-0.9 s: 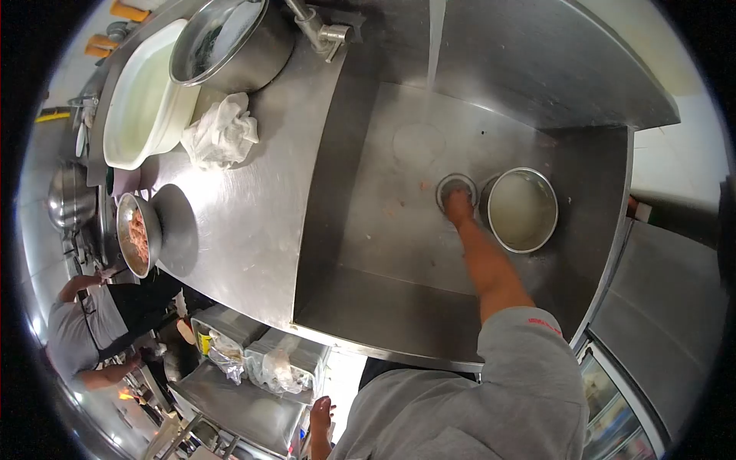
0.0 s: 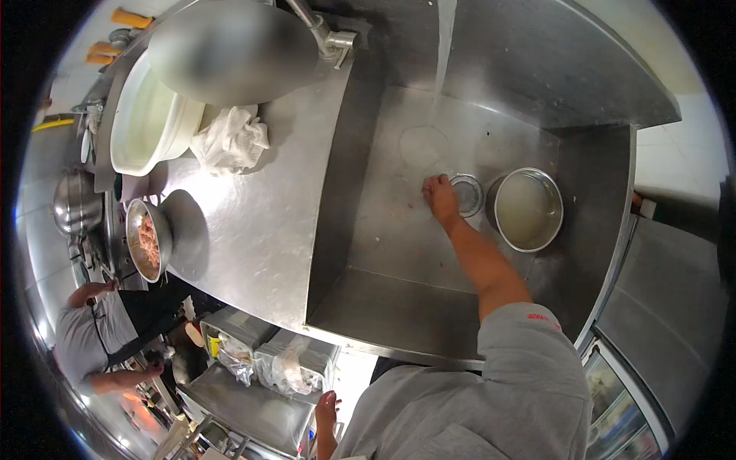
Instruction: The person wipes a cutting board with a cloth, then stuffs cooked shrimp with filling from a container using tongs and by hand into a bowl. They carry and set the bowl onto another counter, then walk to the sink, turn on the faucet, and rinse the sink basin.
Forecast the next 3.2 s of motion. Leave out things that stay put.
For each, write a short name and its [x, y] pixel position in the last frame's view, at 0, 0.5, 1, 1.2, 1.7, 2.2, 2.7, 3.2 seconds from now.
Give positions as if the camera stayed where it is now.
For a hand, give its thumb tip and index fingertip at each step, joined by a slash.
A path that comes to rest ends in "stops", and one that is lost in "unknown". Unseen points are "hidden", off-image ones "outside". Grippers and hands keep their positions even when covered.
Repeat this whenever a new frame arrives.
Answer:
small pink food scraps: [428, 186] [388, 210] [400, 259] [241, 425] hidden hidden hidden hidden
left hand: [332, 391]/[334, 390] [337, 398]/[339, 395] [337, 399]/[338, 396] [333, 410]/[335, 406] [349, 419]/[349, 414] [315, 407]/[316, 400] [362, 406]/[363, 401] [345, 404]/[347, 399]
right hand: [429, 188]/[430, 179] [391, 217]/[391, 212] [386, 263]/[385, 259] [242, 426]/[236, 420] [342, 395]/[338, 389] [355, 222]/[381, 190] [404, 7]/[416, 26] [341, 46]/[323, 79]

